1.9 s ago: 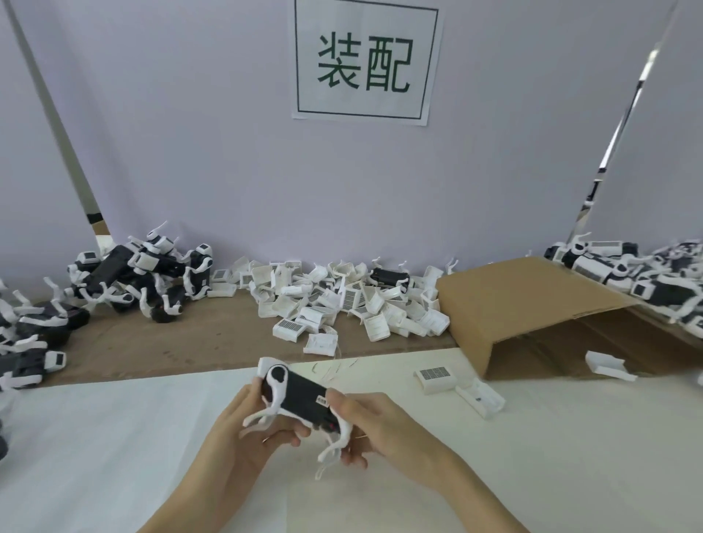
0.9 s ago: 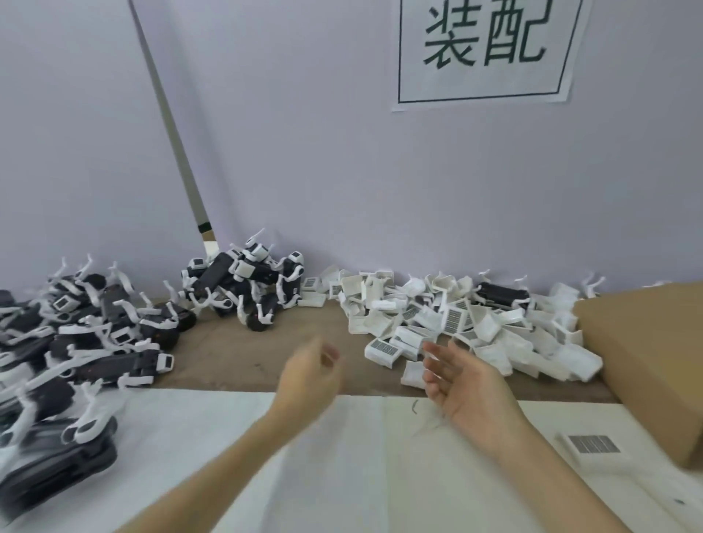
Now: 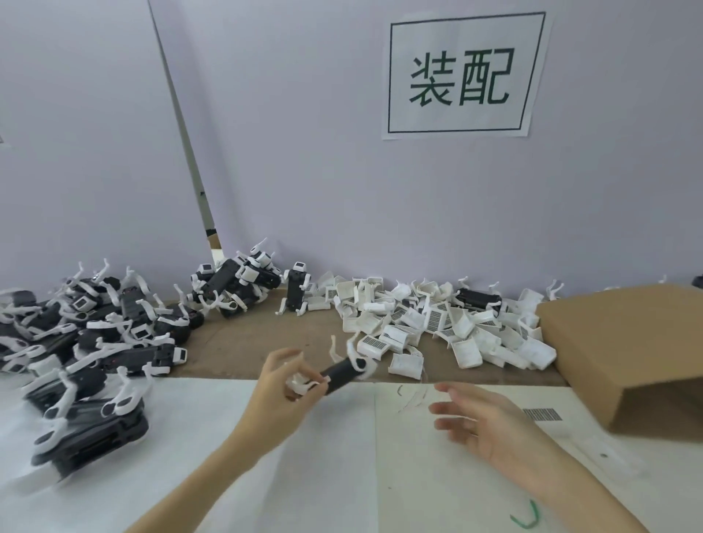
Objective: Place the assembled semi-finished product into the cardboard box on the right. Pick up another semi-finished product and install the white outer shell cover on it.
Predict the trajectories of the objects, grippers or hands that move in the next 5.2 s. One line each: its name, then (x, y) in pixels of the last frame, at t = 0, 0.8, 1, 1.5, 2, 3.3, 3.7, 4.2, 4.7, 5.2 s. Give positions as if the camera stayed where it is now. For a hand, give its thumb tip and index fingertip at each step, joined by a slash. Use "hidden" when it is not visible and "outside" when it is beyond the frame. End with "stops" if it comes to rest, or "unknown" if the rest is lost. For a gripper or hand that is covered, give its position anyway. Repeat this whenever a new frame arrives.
black and white toy robot dog: (335, 375) (391, 436) (394, 428) (404, 420) (394, 432) (400, 434) (383, 433) (349, 427) (353, 436) (358, 442)
white shell cover with grille: (371, 347) (371, 347) (371, 347) (371, 347) (371, 347) (371, 347) (371, 347) (371, 347) (377, 353) (379, 414)
left hand: (322, 387)/(322, 387) (378, 472)/(370, 398) (361, 453)/(395, 437) (385, 448)/(381, 400) (380, 449)/(381, 416) (361, 418)/(362, 430) (363, 443)/(361, 397) (343, 435)/(338, 404) (349, 454)/(340, 428) (361, 473)/(347, 411)
right hand: (448, 394)/(432, 391) (437, 459)/(419, 406) (444, 401)/(412, 400) (434, 415)/(422, 422) (406, 429)/(414, 397) (409, 457)/(421, 432) (406, 457)/(410, 408) (383, 388)/(370, 378) (373, 364)/(375, 358) (387, 426)/(373, 404)

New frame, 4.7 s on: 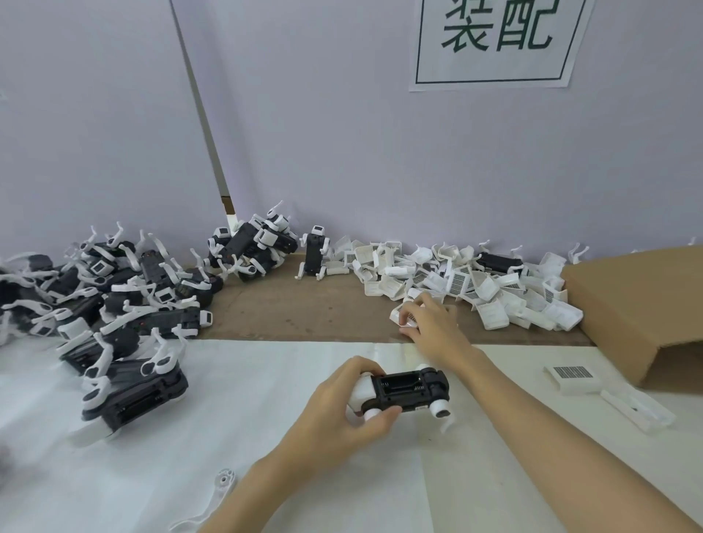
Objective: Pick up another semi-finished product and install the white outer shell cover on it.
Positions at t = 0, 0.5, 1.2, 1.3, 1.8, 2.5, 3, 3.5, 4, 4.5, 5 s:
black and white toy robot dog: (403, 391) (413, 398) (422, 408) (422, 407) (437, 410) (443, 409) (433, 408) (445, 392) (437, 380) outside hidden
white shell cover with grille: (403, 315) (422, 372) (417, 395) (417, 394) (422, 403) (428, 396) (419, 393) (428, 377) (412, 368) hidden hidden
left hand: (393, 408)/(383, 385) (407, 425)/(388, 369) (412, 432)/(395, 372) (413, 434)/(395, 369) (409, 386)/(408, 371) (432, 435)/(427, 367) (411, 416)/(412, 387) (400, 368)/(402, 361) (376, 368)/(388, 359) (350, 344)/(370, 352) (338, 262)/(334, 239)
right hand: (400, 326)/(402, 320) (431, 382)/(419, 361) (427, 409)/(411, 384) (426, 413)/(412, 390) (438, 397)/(428, 370) (452, 381)/(435, 378) (429, 422)/(418, 377) (435, 402)/(428, 364) (439, 401)/(433, 375) (685, 211)/(593, 235) (475, 283)/(450, 295)

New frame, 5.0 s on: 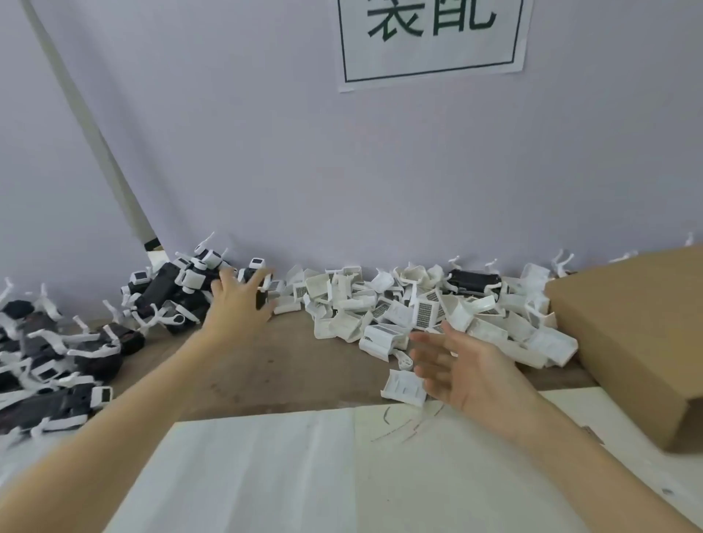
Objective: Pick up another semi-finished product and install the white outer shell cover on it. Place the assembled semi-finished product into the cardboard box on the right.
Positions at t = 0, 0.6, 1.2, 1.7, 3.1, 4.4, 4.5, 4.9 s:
black and white toy robot dog: (255, 285) (257, 298) (387, 507) (404, 508) outside (391, 508) (385, 512) outside
left hand: (275, 303)/(270, 274) (267, 306)/(266, 290) (350, 506)/(327, 433) outside/(364, 450) outside/(385, 463) outside/(359, 460) outside/(353, 460) outside/(368, 479)
right hand: (435, 323)/(406, 340) (433, 338)/(409, 344) (430, 522)/(408, 486) (463, 511)/(442, 417) (491, 440)/outside (447, 487)/(456, 529) (443, 493)/(434, 503) (448, 464)/(440, 512)

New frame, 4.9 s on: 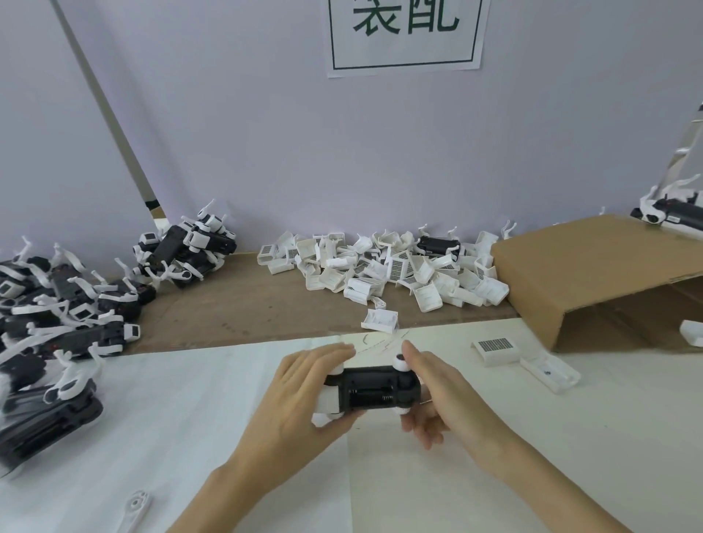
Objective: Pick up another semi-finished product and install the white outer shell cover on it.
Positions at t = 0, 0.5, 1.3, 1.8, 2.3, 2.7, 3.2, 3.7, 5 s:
black and white toy robot dog: (370, 390) (351, 378) (356, 376) (357, 377) (369, 388) (369, 388) (362, 390) (362, 386) (374, 397)
white shell cover with grille: (428, 298) (428, 298) (411, 318) (417, 332) (430, 362) (434, 347) (371, 380) (365, 379) (376, 388)
left hand: (365, 408)/(353, 353) (343, 379)/(334, 367) (346, 377)/(333, 362) (350, 381)/(335, 365) (362, 403)/(347, 374) (363, 402)/(349, 373) (354, 396)/(346, 364) (362, 398)/(349, 358) (380, 413)/(370, 360)
right hand: (404, 342)/(399, 378) (379, 388)/(373, 346) (421, 325)/(419, 310) (424, 320)/(423, 327) (415, 329)/(416, 327) (412, 331)/(405, 309) (360, 406)/(355, 371) (364, 408)/(352, 364) (396, 362)/(377, 371)

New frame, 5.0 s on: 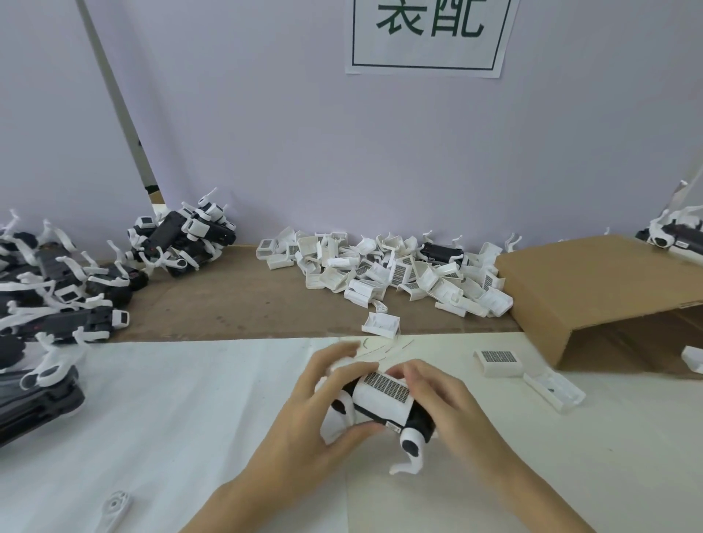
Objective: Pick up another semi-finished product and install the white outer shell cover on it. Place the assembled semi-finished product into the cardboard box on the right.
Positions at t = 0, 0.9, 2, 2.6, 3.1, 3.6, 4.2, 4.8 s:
black and white toy robot dog: (379, 404) (370, 377) hidden hidden hidden hidden hidden hidden
black and white toy robot dog: hidden hidden hidden (232, 245) (248, 287) (327, 344) (374, 364) (384, 359)
black and white toy robot dog: hidden hidden hidden hidden (296, 295) (337, 313) (332, 315) (332, 315)
white shell cover with grille: (383, 396) (371, 369) hidden hidden hidden hidden hidden hidden
left hand: (384, 422)/(377, 366) (347, 377)/(346, 350) (267, 279)/(263, 260) (239, 272)/(250, 274) (269, 293)/(250, 285) (344, 356)/(326, 336) (378, 387)/(351, 325) (372, 369)/(354, 343)
right hand: (405, 369)/(382, 377) (390, 388)/(384, 363) (443, 330)/(419, 350) (433, 340)/(415, 362) (432, 340)/(415, 362) (434, 342)/(418, 361) (389, 386)/(395, 347) (406, 349)/(400, 337)

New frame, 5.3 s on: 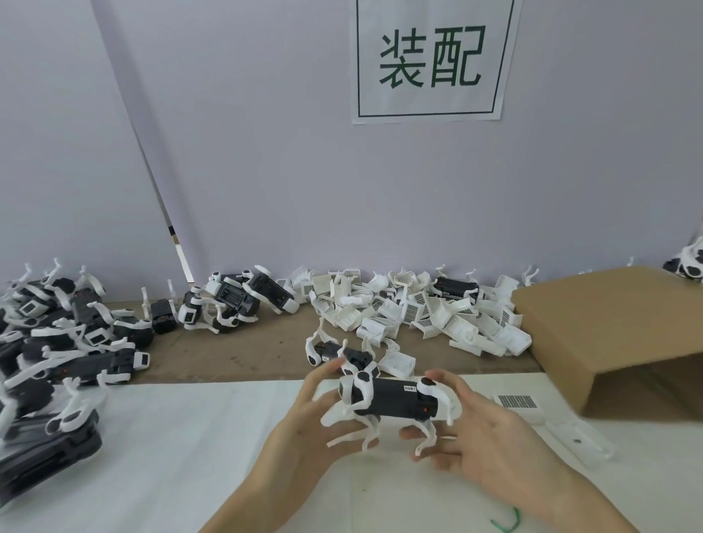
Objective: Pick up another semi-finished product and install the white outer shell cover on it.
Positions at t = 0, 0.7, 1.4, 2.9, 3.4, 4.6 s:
black and white toy robot dog: (393, 399) (383, 399) (406, 416) (372, 407) (383, 418) (389, 445)
white shell cover with grille: (397, 364) (397, 364) (397, 364) (395, 350) (441, 386) (390, 457)
left hand: (346, 401)/(353, 368) (369, 409)/(347, 359) (395, 426)/(400, 388) (373, 431)/(350, 392) (376, 438)/(357, 390) (381, 442)/(373, 409)
right hand: (446, 383)/(420, 381) (402, 420)/(400, 369) (408, 438)/(396, 381) (405, 357)/(410, 362) (456, 379)/(447, 382) (385, 456)/(391, 435)

